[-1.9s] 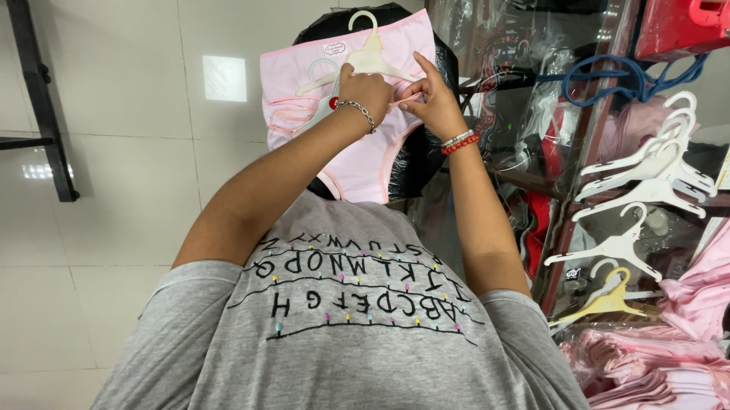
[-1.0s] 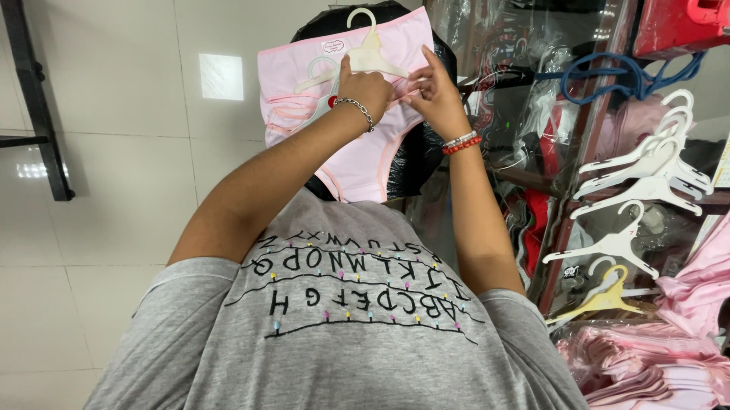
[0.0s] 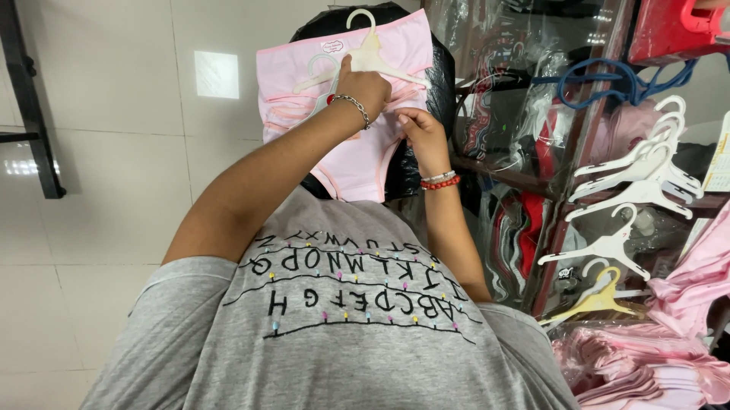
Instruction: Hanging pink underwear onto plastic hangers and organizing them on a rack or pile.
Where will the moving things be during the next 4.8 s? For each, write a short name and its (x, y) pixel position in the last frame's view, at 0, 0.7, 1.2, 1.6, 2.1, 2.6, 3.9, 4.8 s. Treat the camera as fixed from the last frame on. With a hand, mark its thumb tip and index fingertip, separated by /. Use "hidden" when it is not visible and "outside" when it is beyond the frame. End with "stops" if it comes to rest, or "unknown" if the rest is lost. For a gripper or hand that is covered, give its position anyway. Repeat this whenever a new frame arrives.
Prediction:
white hanger with red size 4 sticker: (327, 100) (327, 102) (327, 104) (328, 105) (327, 107) (326, 108) (330, 110) (311, 114)
left hand: (367, 101)/(374, 111) (383, 102)/(381, 113) (383, 102)/(377, 116) (384, 100)/(378, 111) (387, 105)/(379, 114) (383, 103)/(374, 112) (379, 105)/(379, 117) (355, 106)/(355, 110)
right hand: (401, 118)/(396, 112) (395, 112)/(393, 99) (395, 112)/(402, 90) (396, 115)/(396, 94) (398, 112)/(409, 106) (401, 113)/(396, 114) stops

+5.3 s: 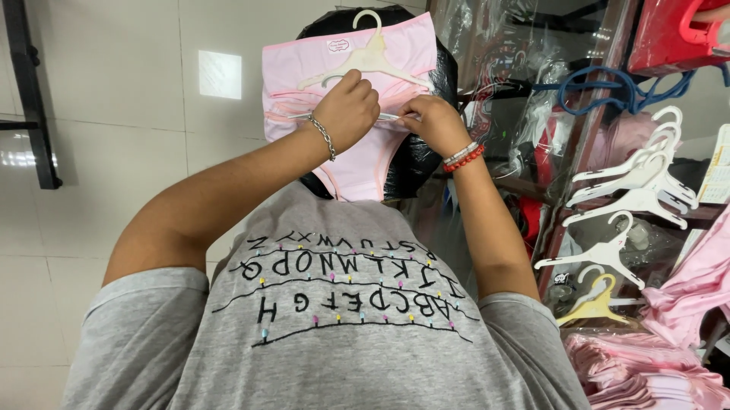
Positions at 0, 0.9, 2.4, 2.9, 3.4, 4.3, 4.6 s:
white hanger with red size 4 sticker: (338, 109) (362, 80) (222, 166) (140, 142) (174, 152) (151, 180) (137, 168)
pink underwear with peach trim: (357, 155) (368, 111) (220, 159) (150, 128) (174, 170) (153, 198) (141, 194)
cream plastic hanger: (370, 57) (370, 57) (370, 57) (392, 69) (379, 107) (394, 100) (422, 197)
pink underwear with peach trim: hidden (352, 146) (352, 146) (352, 146) (352, 146) (348, 156) (329, 208)
left hand: (367, 106)/(362, 114) (278, 60)/(297, 51) (156, 178)/(148, 176) (96, 154)/(90, 152) (121, 179)/(119, 188) (109, 208)/(99, 228) (112, 198)/(99, 217)
right hand: (400, 122)/(402, 118) (443, 120)/(461, 104) (283, 164)/(278, 137) (411, 90)/(411, 70) (398, 120)/(391, 103) (407, 135)/(404, 125) (405, 220)/(413, 229)

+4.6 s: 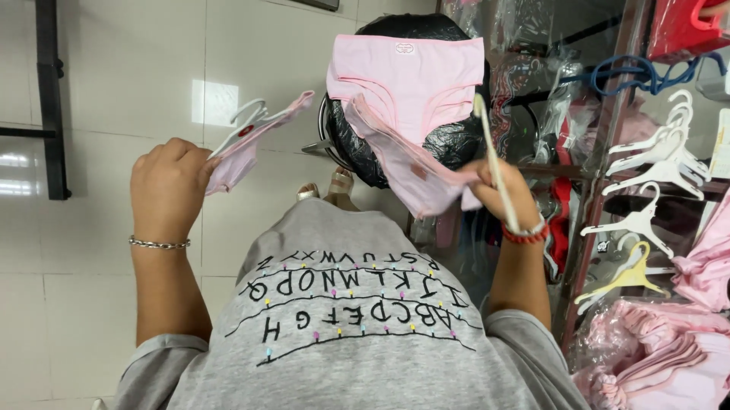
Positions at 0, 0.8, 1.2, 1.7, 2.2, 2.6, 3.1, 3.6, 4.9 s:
white hanger with red size 4 sticker: (245, 129) (409, 79) (402, 77) stops
pink underwear with peach trim: (238, 157) (397, 133) (401, 105) stops
cream plastic hanger: (493, 159) (542, 324) (483, 261) (485, 125) (460, 92) (434, 75) (433, 112) (420, 113) (421, 115)
pink underwear with peach trim: (413, 169) (454, 283) (429, 257) (409, 162) (407, 155) (406, 157) (407, 157) (406, 154) (396, 159)
left hand: (215, 158)/(201, 176) (379, 88)/(378, 86) (377, 241)/(420, 214) (353, 134)/(370, 113) (368, 137)/(371, 125) (376, 141)/(372, 143) (363, 129)/(358, 129) (363, 119)/(365, 107) (368, 118)/(361, 117)
right hand: (476, 183)/(488, 187) (488, 318)/(505, 332) (456, 273)/(474, 277) (472, 159)/(486, 148) (461, 113)/(455, 115) (434, 101)/(430, 94) (440, 132)/(438, 126) (432, 131)/(426, 123) (439, 131)/(435, 114)

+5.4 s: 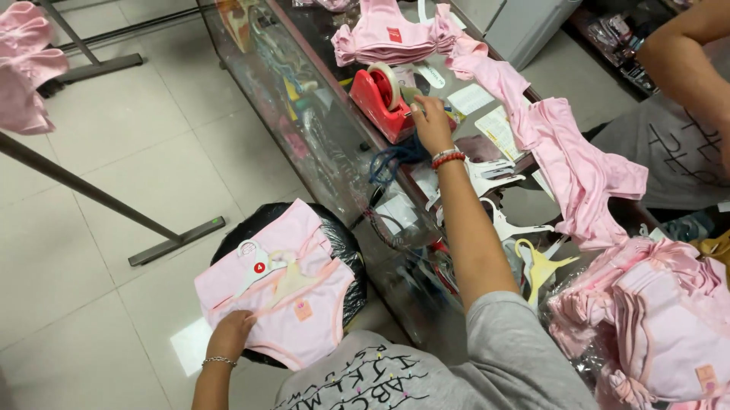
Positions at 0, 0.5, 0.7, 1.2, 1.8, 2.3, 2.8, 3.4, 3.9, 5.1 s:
pink underwear with peach trim: (305, 321) (304, 324) (304, 325) (307, 326) (307, 325) (312, 318) (312, 318) (295, 337) (295, 339) (307, 321)
right hand: (414, 105)/(412, 98) (408, 102)/(407, 107) (416, 110)/(409, 106) (413, 119)/(415, 133) (368, 209)/(361, 222) (260, 325)/(256, 320) (259, 324)/(257, 315) (258, 326)/(259, 313) (258, 323)/(256, 319) (258, 324)/(256, 321)

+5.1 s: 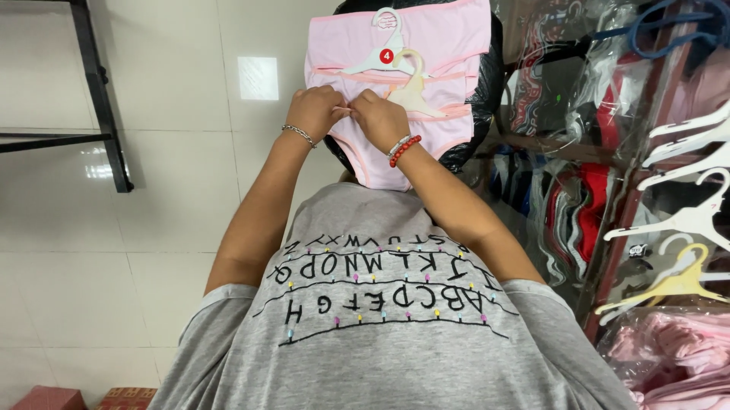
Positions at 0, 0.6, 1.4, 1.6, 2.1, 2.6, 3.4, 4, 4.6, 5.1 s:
cream plastic hanger: (409, 96) (414, 89) (403, 85) (398, 86) (400, 86) (393, 90) (396, 82) (394, 80) (399, 78) (406, 96)
left hand: (345, 113)/(341, 109) (403, 114)/(416, 104) (410, 99)/(424, 98) (444, 116)/(446, 103) (446, 114)/(446, 112) (440, 117)/(440, 116) (441, 110)/(440, 111) (436, 109)/(434, 111) (438, 109)/(435, 113) (413, 69)/(419, 65)
right hand: (354, 114)/(353, 108) (460, 126)/(468, 110) (466, 112)/(476, 112) (467, 111)/(474, 110) (470, 114)/(477, 108) outside outside outside outside (508, 100)/(513, 67)

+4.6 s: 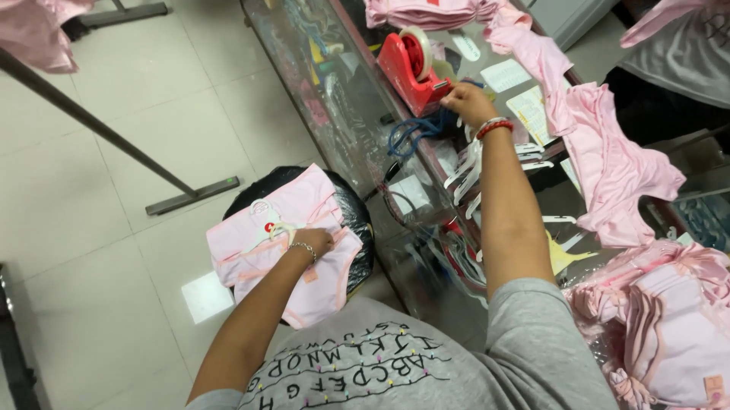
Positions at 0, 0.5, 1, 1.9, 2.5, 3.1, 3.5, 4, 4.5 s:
pink underwear with peach trim: (318, 282) (310, 281) (304, 284) (304, 285) (303, 285) (308, 281) stops
left hand: (330, 247)/(331, 250) (290, 233)/(293, 229) (262, 278)/(266, 272) (260, 277)/(264, 278) (259, 276)/(263, 276) (273, 266)/(281, 266) stops
right hand: (445, 101)/(448, 104) (356, 220)/(346, 201) (304, 252)/(292, 224) (313, 241)/(316, 205) (312, 241)/(313, 206) (335, 242)/(322, 206) (342, 248)/(320, 220) (341, 240)/(317, 222) (338, 246)/(315, 227)

